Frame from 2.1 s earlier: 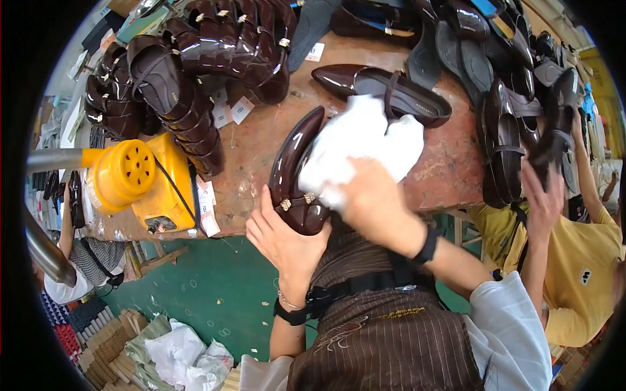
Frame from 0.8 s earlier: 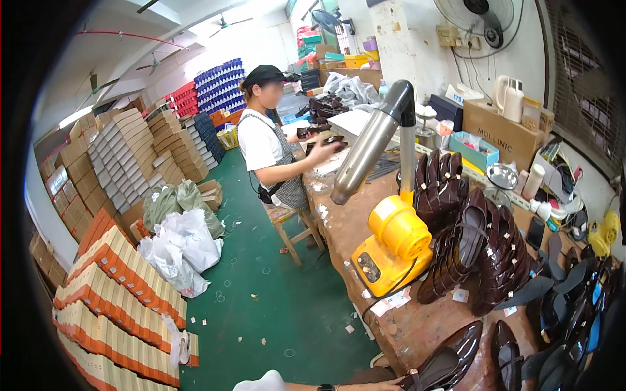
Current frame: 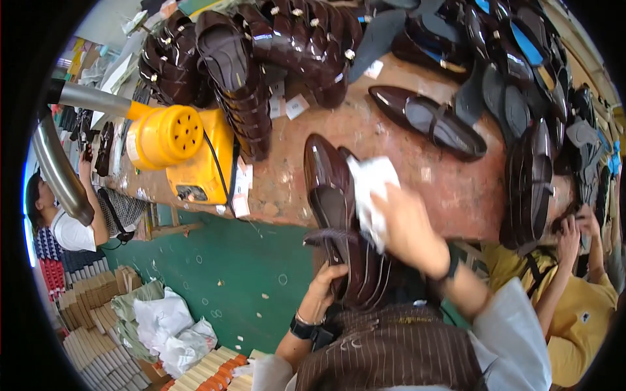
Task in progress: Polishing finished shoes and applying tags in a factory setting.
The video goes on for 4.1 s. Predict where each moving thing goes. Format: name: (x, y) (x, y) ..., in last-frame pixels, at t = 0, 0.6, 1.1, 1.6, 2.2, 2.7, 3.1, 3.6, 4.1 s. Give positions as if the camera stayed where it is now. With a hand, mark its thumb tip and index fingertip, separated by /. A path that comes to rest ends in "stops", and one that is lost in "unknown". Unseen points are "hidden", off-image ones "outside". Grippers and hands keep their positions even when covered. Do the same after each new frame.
white polishing cloth: (372, 195) (395, 201) (380, 195) (391, 178) (397, 219) (478, 143) (494, 43) (443, 72) (443, 72)
stack of four glossy brown shoes: (340, 223) (368, 226) (360, 228) (344, 228) (346, 229) (171, 39) (138, 57) (153, 33) (153, 33)
single glossy brown strap shoe: (427, 121) (427, 121) (427, 121) (427, 121) (427, 121) (427, 121) (427, 121) (421, 132) (368, 184)
left hand: (346, 273)/(351, 250) (365, 271)/(350, 236) (357, 276)/(351, 249) (343, 284)/(344, 258) (343, 279)/(343, 257) (146, 125)/(153, 120) (126, 65)/(129, 59) (183, 49)/(175, 39) (373, 206)/(387, 192)
right hand: (378, 223)/(376, 204) (384, 226)/(379, 209) (381, 212)/(376, 193) (388, 216)/(383, 202) (404, 236)/(397, 218) (506, 122)/(500, 109) (497, 23)/(501, 14) (448, 159)/(455, 151) (546, 204)/(555, 195)

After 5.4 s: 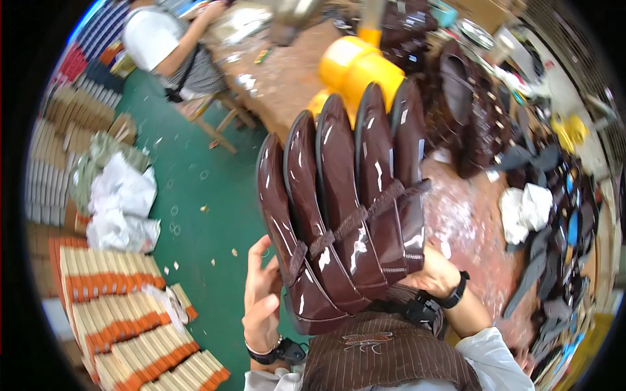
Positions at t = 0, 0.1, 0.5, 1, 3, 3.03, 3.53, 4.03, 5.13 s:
nested stack of glossy brown shoes: (342, 210) (308, 215) (279, 144) (280, 122) (266, 175) (275, 169) (276, 148) (257, 132) (207, 195)
left hand: (279, 298)/(271, 230) (260, 309)/(243, 240) (241, 190)/(228, 168) (237, 144)/(235, 130) (257, 188)/(284, 171) (259, 184)/(285, 168) (258, 159)/(277, 142) (238, 145)/(261, 123) (236, 191)/(264, 175)
right hand: (397, 237)/(374, 233) (358, 212)/(334, 218) (319, 122)/(289, 136) (320, 105)/(292, 113) (352, 196)/(334, 180) (380, 188)/(357, 180) (465, 194)/(457, 188) (470, 201)/(465, 195) (517, 231)/(523, 220)

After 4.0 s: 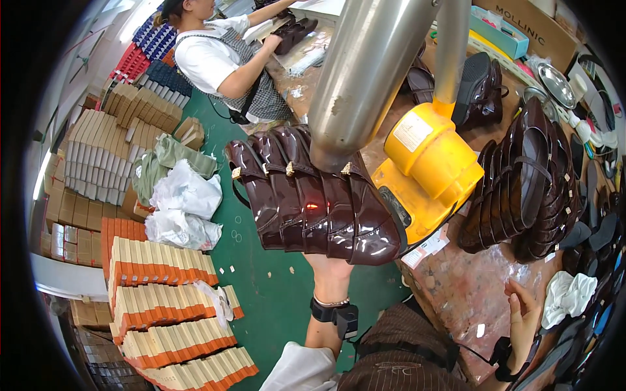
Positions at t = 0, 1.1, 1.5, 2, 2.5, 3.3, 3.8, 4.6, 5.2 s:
white polishing cloth: (567, 298) (567, 298) (563, 286) (533, 339) (498, 328) (505, 333) (514, 339) (483, 331) (471, 329)
nested stack of glossy brown shoes: (315, 200) (277, 263) (370, 308) (499, 318) (521, 312) (499, 318) (503, 327) (453, 336) (446, 323)
left hand: (294, 223)/(317, 204) (291, 260)/(321, 243) (367, 311)/(377, 287) (460, 337)/(487, 290) (459, 338)/(485, 299) (459, 336)/(487, 296) (463, 336)/(504, 300) (416, 339)/(423, 336) (407, 339)/(410, 338)
right hand: (513, 294)/(511, 284) (552, 318)/(561, 307) (552, 294)/(576, 281) (525, 351)/(544, 341) (486, 323)/(494, 308) (496, 341)/(505, 332) (532, 335)/(535, 336) (516, 311)/(515, 305) (467, 345)/(479, 327)

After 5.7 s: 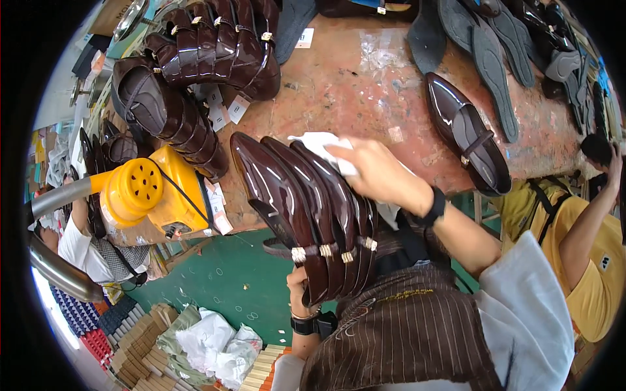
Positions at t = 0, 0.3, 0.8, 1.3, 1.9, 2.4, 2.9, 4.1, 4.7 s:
white polishing cloth: (333, 156) (383, 237) (393, 227) (400, 15) (386, 20) stops
nested stack of glossy brown shoes: (308, 215) (296, 223) (305, 215) (270, 158) (238, 168) (245, 150) (248, 156) stops
left hand: (308, 271)/(322, 254) (309, 272)/(320, 257) (305, 272)/(311, 256) (294, 226)/(269, 182) (262, 232)/(248, 192) (254, 200)/(252, 171) (210, 203)/(196, 185) (165, 101)/(146, 98) (202, 258)/(204, 255)
right hand: (348, 171)/(328, 152) (395, 246)/(377, 233) (397, 253)/(377, 243) (409, 9)/outside (320, 150)/(317, 122) (330, 76)/(323, 63) (352, 120)/(358, 100) (263, 12)/(248, 7) (345, 55)/(317, 44)

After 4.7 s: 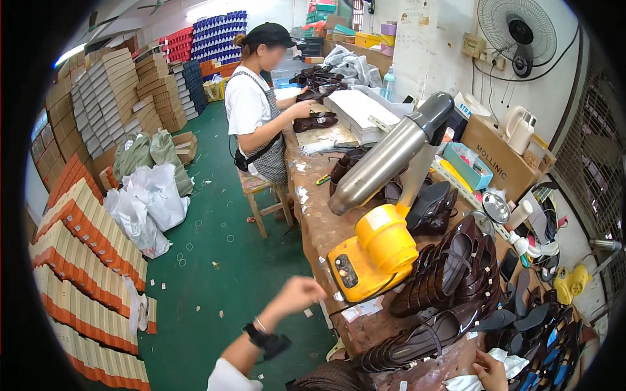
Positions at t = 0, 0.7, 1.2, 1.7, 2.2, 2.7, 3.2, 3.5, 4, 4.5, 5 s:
large bundle of white plastic tag fasteners: hidden hidden hidden (333, 121) (314, 143) (251, 259) (356, 346) (369, 356) (373, 355) (372, 353) (355, 345)
left hand: (323, 293)/(324, 294) (277, 188)/(274, 189) (265, 195)/(266, 195) (284, 182)/(278, 162) (301, 155)/(300, 141) (253, 257)/(264, 279) (361, 356)/(375, 352) (365, 359)/(373, 360) (375, 364)/(376, 366) (372, 350)/(368, 363) (358, 349)/(355, 364)
right hand: (475, 366)/(477, 351) (459, 379)/(466, 365) (449, 380)/(457, 366) (449, 378)/(457, 368) (452, 389)/(456, 379) (427, 379)/(434, 363) (352, 370)/(359, 361) (367, 373)/(371, 371) (376, 371)/(376, 365) (417, 376)/(406, 378) (420, 375)/(410, 377)

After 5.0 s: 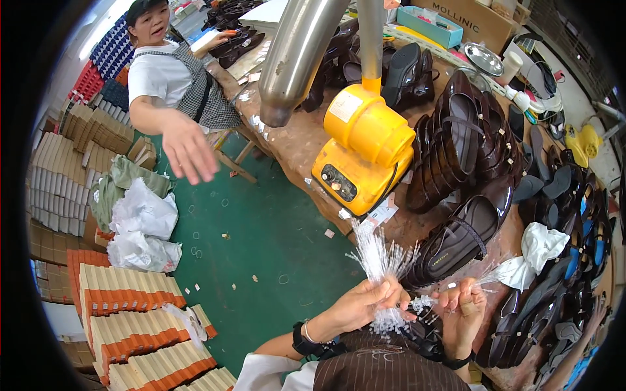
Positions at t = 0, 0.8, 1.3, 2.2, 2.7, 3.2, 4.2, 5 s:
nested stack of glossy brown shoes: (460, 235) (460, 235) (460, 235) (467, 235) (461, 234) (478, 260) stops
large bundle of white plastic tag fasteners: (383, 277) (280, 201) (300, 147) hidden hidden hidden hidden hidden
small bunch of clear plastic tag fasteners: (465, 288) (566, 294) (547, 309) (495, 273) (486, 250) hidden hidden (503, 284)
small pile of white paper tags: (378, 216) (378, 216) (378, 216) (378, 216) (378, 216) (378, 216) (388, 218) (403, 227)
left hand: (388, 279)/(392, 296) (289, 201)/(291, 210) (292, 156)/(291, 150) (415, 238)/(417, 228) (417, 250)/(422, 225) (450, 284)/(442, 256) (404, 234)/(399, 209) (405, 255)/(408, 244)
right hand: (469, 285)/(459, 290) (566, 293)/(564, 283) (546, 311)/(546, 303) (503, 292)/(509, 286) (481, 259)/(480, 256) (495, 254)/(498, 251) (528, 281)/(529, 278) (515, 292)/(515, 291)

